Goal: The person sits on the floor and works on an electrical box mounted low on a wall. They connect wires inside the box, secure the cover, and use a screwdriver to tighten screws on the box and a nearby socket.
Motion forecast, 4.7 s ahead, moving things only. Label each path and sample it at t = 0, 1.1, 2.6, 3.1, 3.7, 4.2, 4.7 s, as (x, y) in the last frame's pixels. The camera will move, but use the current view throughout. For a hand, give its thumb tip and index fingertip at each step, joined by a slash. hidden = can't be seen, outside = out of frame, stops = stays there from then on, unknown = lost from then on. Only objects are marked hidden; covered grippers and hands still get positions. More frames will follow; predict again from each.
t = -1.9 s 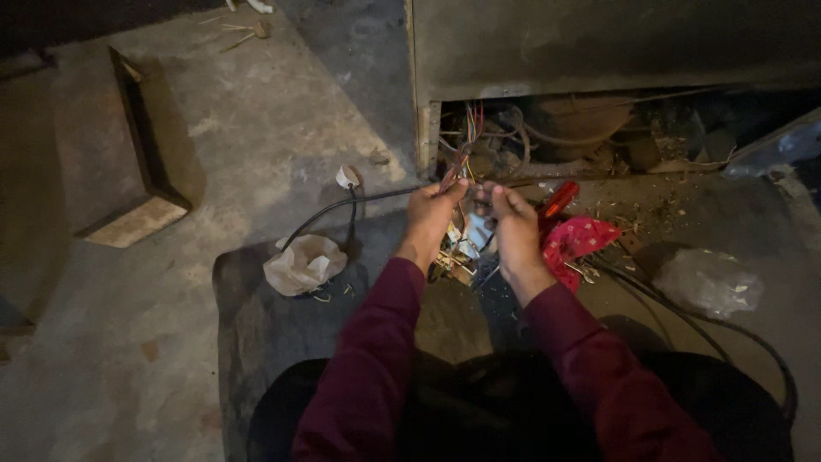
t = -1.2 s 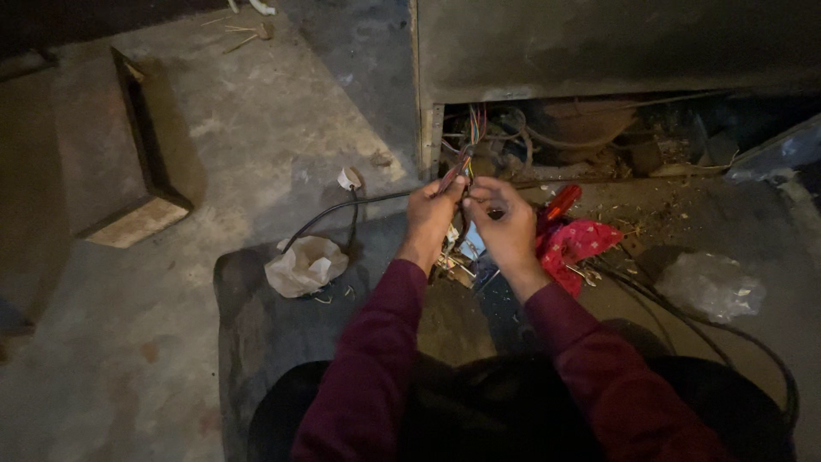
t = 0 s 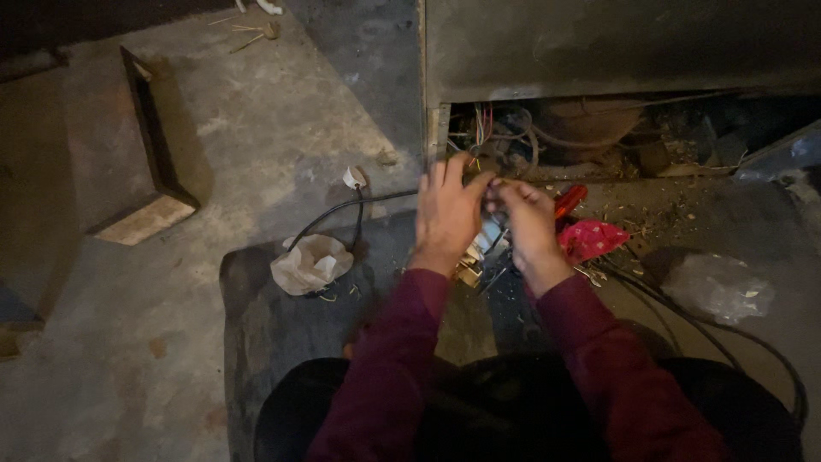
left hand: (479, 196)/(490, 172) (476, 196)/(482, 183) stops
right hand: (501, 189)/(492, 192) (498, 190)/(491, 200) (489, 195)/(486, 194) (493, 202)/(498, 194) (492, 207)/(497, 195) (506, 191)/(510, 183) (497, 187)/(488, 194)

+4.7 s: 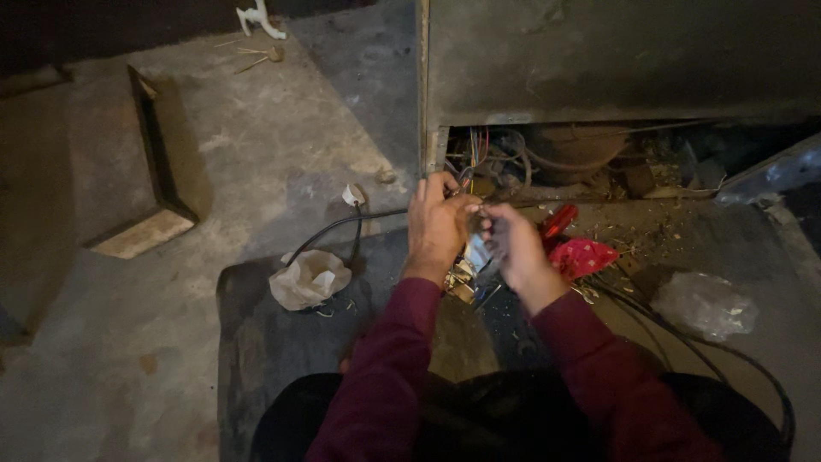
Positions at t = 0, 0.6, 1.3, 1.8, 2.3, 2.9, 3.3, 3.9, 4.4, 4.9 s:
right hand: (489, 204)/(480, 211) (490, 217)/(490, 202) (492, 205)/(497, 206) (479, 224)/(479, 223) (487, 199)/(488, 194) (487, 217)/(488, 212) (498, 205)/(495, 195) (486, 204)/(486, 213) (482, 210)/(486, 200) (490, 213)/(475, 218)

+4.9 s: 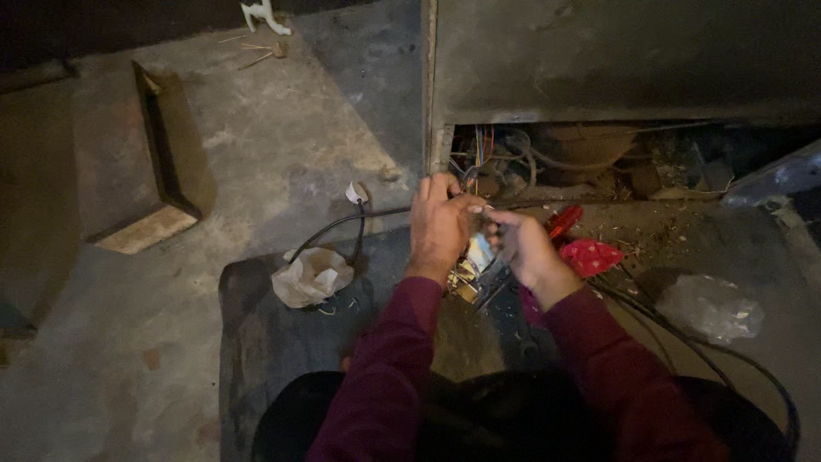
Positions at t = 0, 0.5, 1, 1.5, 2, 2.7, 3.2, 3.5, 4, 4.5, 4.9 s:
left hand: (475, 210)/(479, 205) (475, 201)/(480, 200) (475, 206)/(481, 204) (476, 202)/(477, 202) (473, 207)/(478, 202) (471, 203)/(480, 202) (472, 208)/(477, 205) (473, 204)/(478, 203) (473, 209)/(473, 201) (432, 220)/(424, 206) (456, 268)/(445, 252)
right hand: (496, 214)/(480, 218) (491, 218)/(495, 209) (494, 206)/(491, 212) (485, 215)/(489, 205) (485, 210)/(482, 217) (516, 192)/(501, 215) (488, 213)/(493, 205) (488, 213)/(489, 199) (485, 214)/(484, 204) (498, 298)/(496, 285) (496, 310)/(497, 292)

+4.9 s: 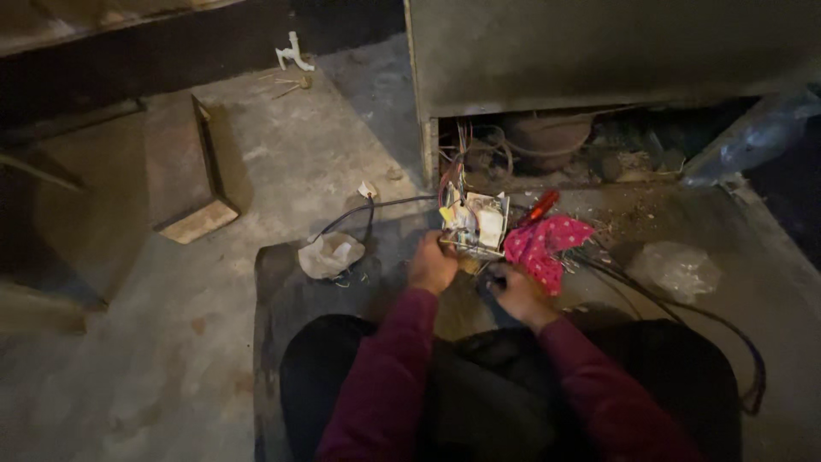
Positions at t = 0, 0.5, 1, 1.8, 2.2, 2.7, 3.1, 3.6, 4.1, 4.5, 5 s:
white electrical box: (473, 222) (475, 229) (477, 230) (477, 230) (478, 230) (477, 231) (474, 230) (480, 218) (473, 207) (479, 189) (486, 180)
bundle of colored wires: (453, 173) (453, 173) (453, 173) (453, 173) (453, 173) (453, 173) (453, 173) (451, 169) (451, 161) (454, 152) (459, 143)
left hand: (450, 247)/(441, 235) (445, 251)/(443, 238) (443, 252)/(446, 240) (445, 242)/(447, 239) (450, 245)/(449, 242) (448, 243)/(446, 249) (443, 242)/(447, 249) (442, 236)/(439, 224) (438, 237)/(432, 219) (448, 221)/(436, 197) (462, 207)/(447, 188)
right hand: (489, 284)/(491, 270) (499, 269)/(511, 256) (499, 266)/(505, 251) (514, 276)/(518, 254) (500, 268)/(507, 251) (497, 258)/(501, 252) (487, 268)/(490, 258) (493, 261)/(501, 253) (488, 261)/(508, 228) (492, 251)/(519, 211) (501, 236)/(530, 201)

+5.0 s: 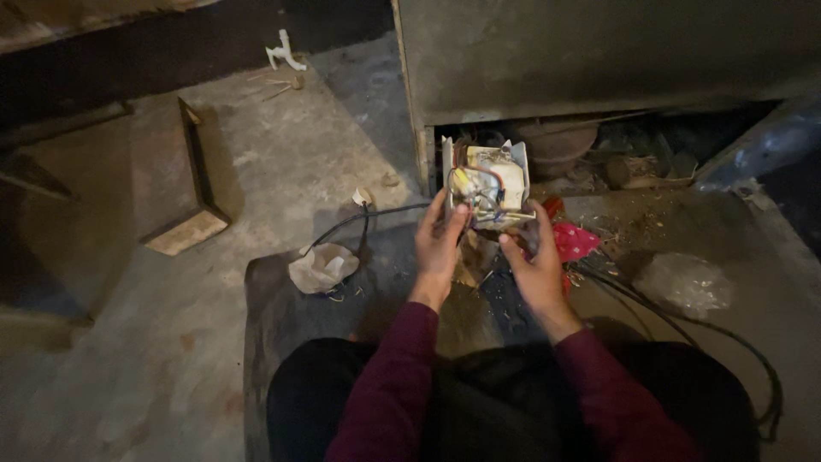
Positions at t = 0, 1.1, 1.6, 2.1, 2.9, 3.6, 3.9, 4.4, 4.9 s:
white electrical box: (488, 184) (477, 150) (481, 143) (483, 143) (485, 157) (485, 164) stops
left hand: (463, 211)/(448, 192) (443, 157)/(439, 153) (432, 141)/(452, 136) (448, 139)/(459, 146) (472, 158)/(445, 162) (466, 174)/(443, 164) (461, 171)/(443, 165) (442, 160)/(444, 165) (451, 179)/(446, 168)
right hand: (503, 240)/(532, 204) (492, 169)/(523, 136) (489, 161)/(519, 136) (489, 159)/(521, 133) (482, 205)/(487, 202) (551, 158)/(553, 149) (529, 165)/(527, 157) (510, 183)/(498, 170) (535, 182)/(533, 174)

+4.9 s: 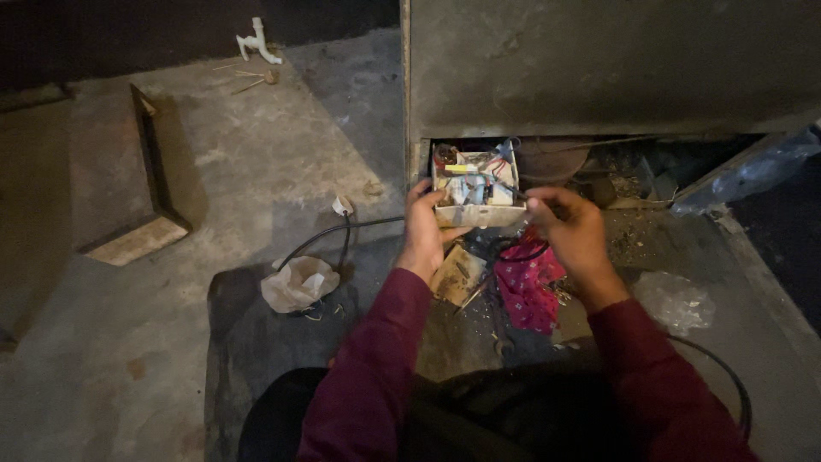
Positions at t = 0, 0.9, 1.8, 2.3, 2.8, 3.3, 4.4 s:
white electrical box: (477, 184) (471, 181) (473, 170) (480, 159) (478, 157) (477, 153) (463, 156)
left hand: (440, 193)/(432, 179) (431, 178)/(443, 173) (443, 156)/(436, 164) (426, 149)/(441, 147) (436, 149)/(442, 155) (438, 150)/(429, 159) (453, 169)/(433, 161)
right hand: (532, 204)/(528, 195) (521, 212)/(517, 200) (505, 187)/(513, 179) (499, 181)/(521, 163) (496, 167)/(516, 152) (492, 164)/(513, 150) (483, 158)/(494, 139)

